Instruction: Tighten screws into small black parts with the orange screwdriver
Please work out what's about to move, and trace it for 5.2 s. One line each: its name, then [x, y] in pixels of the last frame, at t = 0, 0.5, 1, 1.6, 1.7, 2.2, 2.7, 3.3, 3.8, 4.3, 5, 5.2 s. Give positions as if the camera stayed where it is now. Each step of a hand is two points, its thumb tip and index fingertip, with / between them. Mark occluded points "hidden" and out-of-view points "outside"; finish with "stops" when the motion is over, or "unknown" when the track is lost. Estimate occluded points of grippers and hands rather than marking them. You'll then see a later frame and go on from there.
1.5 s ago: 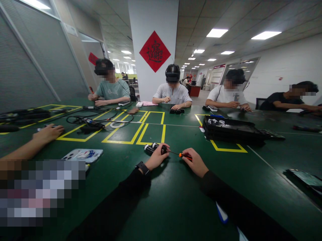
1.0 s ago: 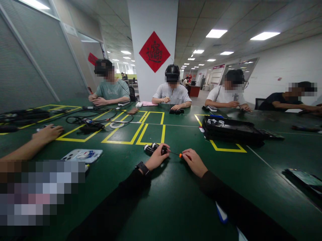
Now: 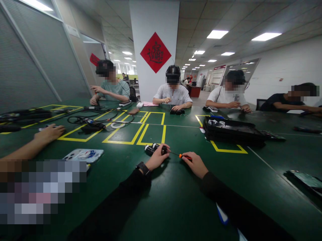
left hand: [169, 154]/[169, 148] [169, 154]/[169, 148] [169, 154]/[170, 148] [169, 154]/[169, 148] [169, 154]/[169, 148] [167, 151]/[166, 146] [169, 154]/[169, 148] [168, 154]/[169, 147] [165, 145]/[171, 146] [162, 144]/[168, 147] [163, 144]/[168, 148] [165, 145]/[170, 147]
right hand: [184, 158]/[182, 157] [182, 161]/[182, 158] [185, 155]/[185, 155] [192, 149]/[186, 155] [191, 150]/[187, 154] [185, 157]/[180, 152] [183, 160]/[180, 156] stops

